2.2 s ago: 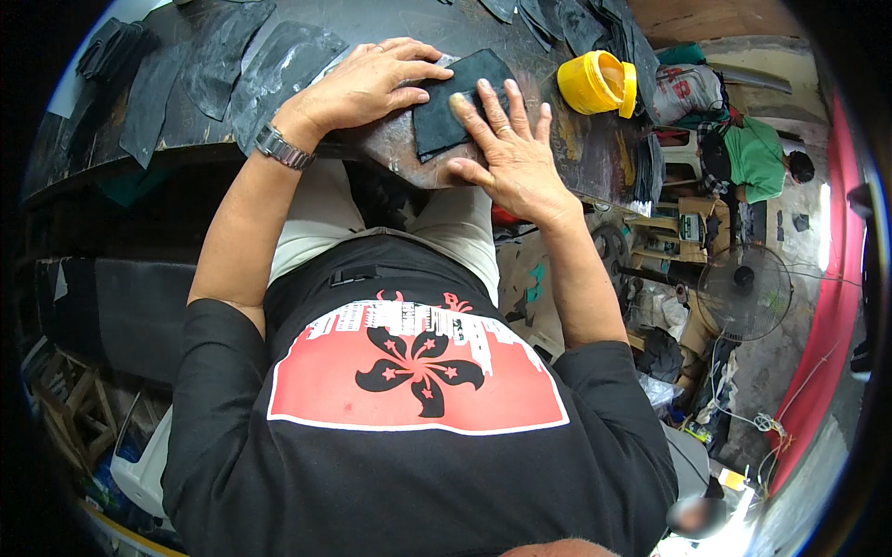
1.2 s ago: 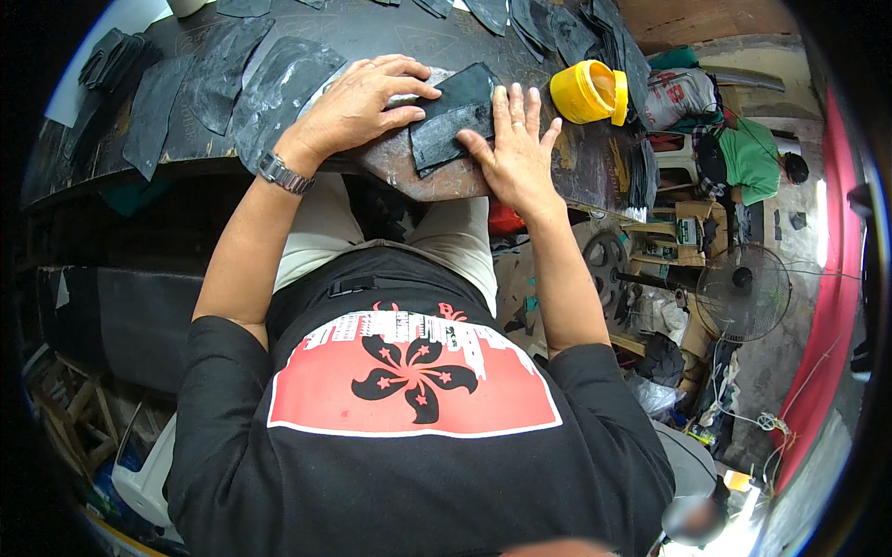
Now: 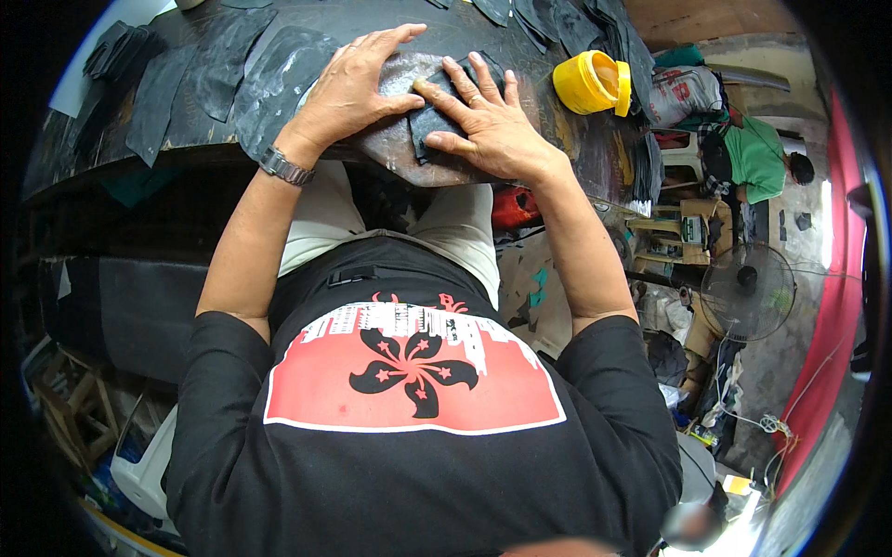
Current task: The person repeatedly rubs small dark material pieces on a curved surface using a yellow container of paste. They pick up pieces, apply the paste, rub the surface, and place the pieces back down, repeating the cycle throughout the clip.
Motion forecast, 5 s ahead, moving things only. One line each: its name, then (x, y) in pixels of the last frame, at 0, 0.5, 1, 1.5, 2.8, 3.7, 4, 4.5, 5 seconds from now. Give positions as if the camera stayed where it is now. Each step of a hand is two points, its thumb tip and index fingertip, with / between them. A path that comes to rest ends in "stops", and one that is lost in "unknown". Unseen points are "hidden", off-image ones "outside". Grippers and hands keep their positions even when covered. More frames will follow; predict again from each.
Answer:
dark leather piece: (452, 109) (461, 103) (449, 106) (461, 104) (446, 109) (474, 73) outside outside outside
left hand: (414, 92)/(423, 28) (399, 77)/(414, 73) (404, 78)/(415, 77) (409, 77)/(415, 74) (412, 86)/(410, 77) (430, 35)/(449, 29) outside outside outside
right hand: (426, 147)/(421, 87) (416, 200)/(406, 133) (461, 131)/(463, 82) (419, 213)/(403, 166) (433, 101)/(479, 54) (553, 100)/(578, 71) (555, 108)/(590, 101) (529, 111)/(571, 91) (535, 107)/(570, 87)

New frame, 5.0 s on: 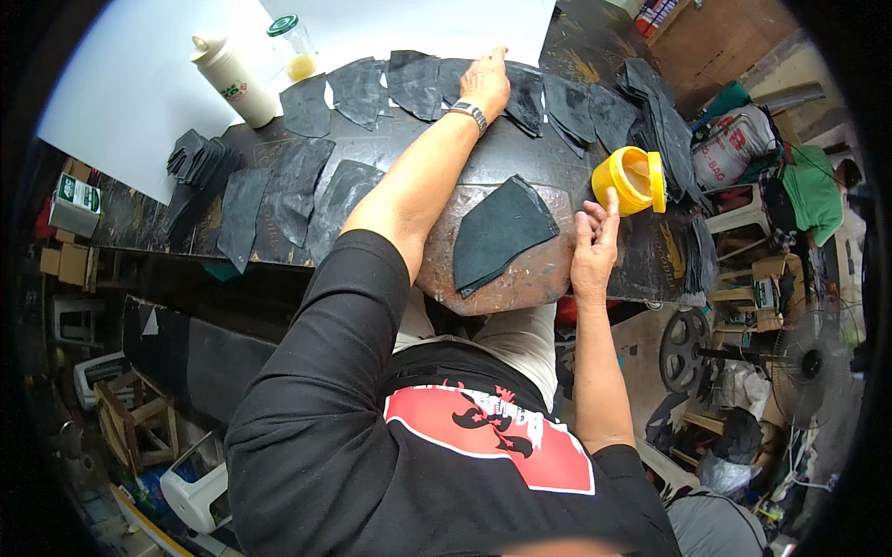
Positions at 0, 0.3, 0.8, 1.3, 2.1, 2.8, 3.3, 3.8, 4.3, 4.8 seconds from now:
dark leather piece: (524, 99) (523, 101) (513, 120) stops
left hand: (502, 74)/(502, 49) (496, 78)/(496, 47) (469, 259)/(474, 224) (469, 239)/(477, 216) (464, 234)/(477, 209) (460, 232)/(477, 207) (461, 231)/(475, 208) (450, 217)/(473, 205) stops
right hand: (578, 216)/(610, 188) (585, 211)/(608, 185) (608, 183)/(635, 164) (613, 170)/(629, 183) (522, 251)/(556, 202) (460, 326)/(458, 272) (520, 240)/(543, 187) (473, 294)/(476, 229) (533, 258)/(520, 240) (617, 162)/(638, 182)

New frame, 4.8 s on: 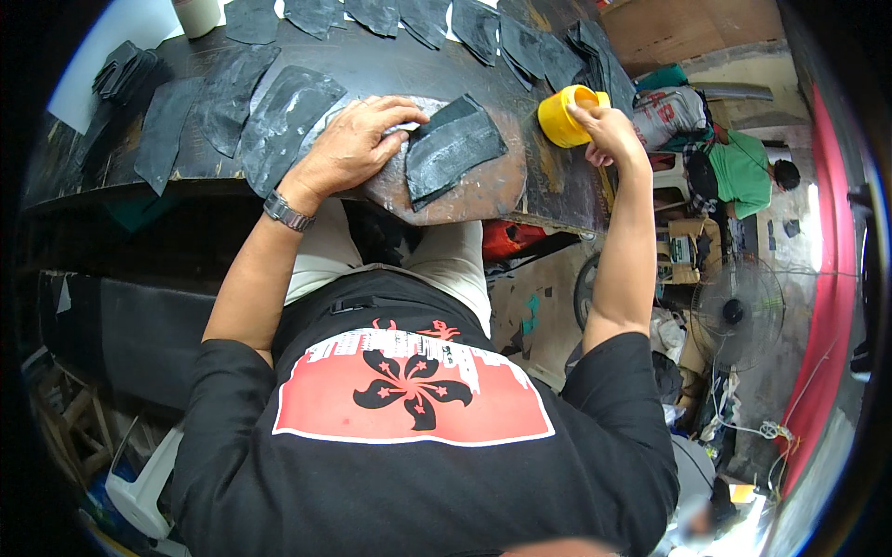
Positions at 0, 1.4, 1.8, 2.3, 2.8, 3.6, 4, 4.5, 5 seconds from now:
dark leather piece: (452, 146) (440, 157) (436, 158) (448, 155) (447, 156) (449, 154) (439, 163) (437, 135) outside
left hand: (400, 136)/(418, 119) (395, 141)/(411, 137) (389, 124)/(410, 103) (391, 130)/(411, 122) (395, 140)/(411, 136) (403, 140)/(406, 134) (437, 124)/(434, 105) (404, 93)/(418, 85) outside
right hand: (565, 101)/(580, 123) (444, 151)/(452, 101) (424, 184)/(419, 128) (407, 219)/(399, 160) (444, 209)/(424, 184) (419, 248)/(411, 204) (444, 176)/(464, 132) (539, 171)/(571, 119) (502, 151)/(538, 115)

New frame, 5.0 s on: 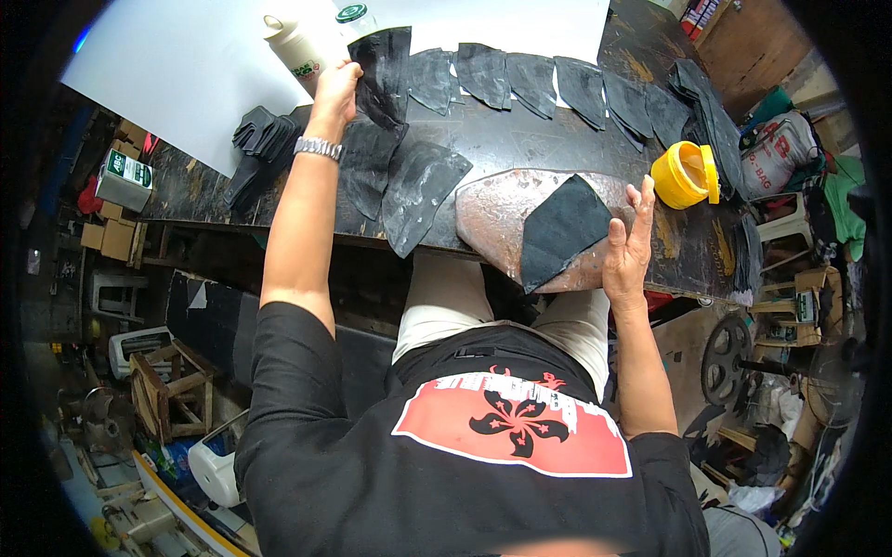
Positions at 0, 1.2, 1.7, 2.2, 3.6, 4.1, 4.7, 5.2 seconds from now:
dark leather piece: (382, 75) (379, 108) stops
dark leather piece: (563, 228) (563, 228) (563, 228) (563, 228) (547, 221) stops
left hand: (360, 70)/(360, 64) (538, 233)/(549, 210) (530, 233)/(541, 212) (536, 216)/(546, 194) (531, 209)/(547, 189) (533, 211)/(547, 189) (528, 199)/(544, 189) (525, 194)/(542, 187)
right hand: (612, 221)/(645, 180) (633, 209)/(654, 179) (663, 180)/(685, 196) (657, 212)/(672, 217) (582, 259)/(556, 237) (628, 217)/(608, 205) (616, 219)/(600, 178) (577, 263)/(522, 236)

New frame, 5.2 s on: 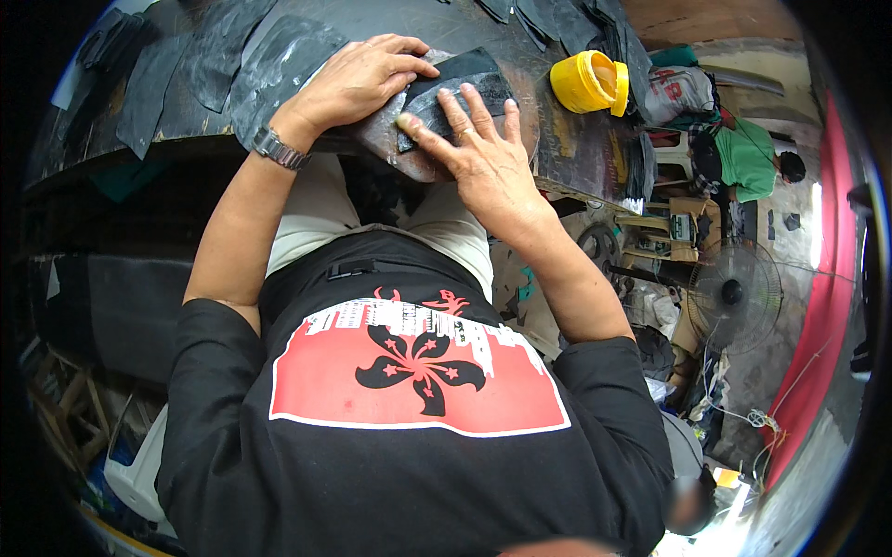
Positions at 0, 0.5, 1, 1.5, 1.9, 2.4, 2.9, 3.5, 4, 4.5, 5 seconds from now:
left hand: (407, 77)/(428, 70) (411, 85)/(427, 72) (412, 88)/(420, 70) (410, 91)/(421, 75) (409, 93)/(420, 75) (407, 94)/(419, 76) (403, 96)/(415, 76) (391, 64)/(417, 26) (386, 70)/(408, 68) (401, 76)/(407, 72) (433, 81)/(412, 71)
right hand: (466, 154)/(403, 121) (579, 78)/(591, 83) (586, 83)/(601, 99) (459, 105)/(492, 66) (450, 107)/(486, 57) (466, 115)/(467, 71) (449, 100)/(475, 48) unknown

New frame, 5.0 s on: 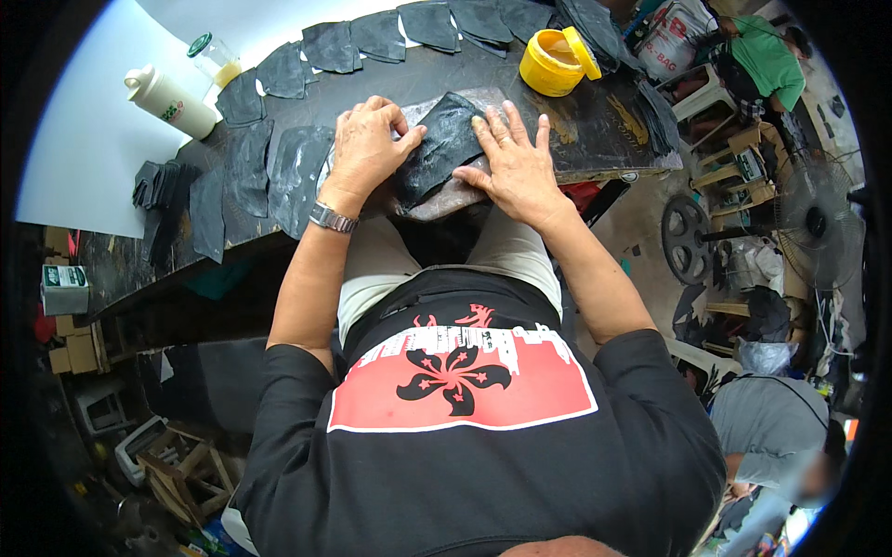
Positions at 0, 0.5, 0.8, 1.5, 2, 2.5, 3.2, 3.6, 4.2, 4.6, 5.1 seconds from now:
dark leather piece: (438, 146) (433, 150) (426, 152) (294, 174) stops
left hand: (419, 133)/(399, 132) (403, 131)/(412, 93) (391, 135)/(401, 118) (260, 160)/(271, 142) (277, 144)/(273, 111) (411, 161)/(407, 137) (413, 165)/(413, 144) (412, 163)/(410, 141) (406, 160)/(408, 142) stops
right hand: (456, 174)/(480, 119) (450, 178)/(457, 119) (462, 156)/(477, 100) (504, 121)/(514, 86) (498, 122)/(515, 87) (534, 69)/(549, 61) (549, 72)/(564, 66) (558, 120)/(573, 109) (467, 162)/(476, 119) unknown

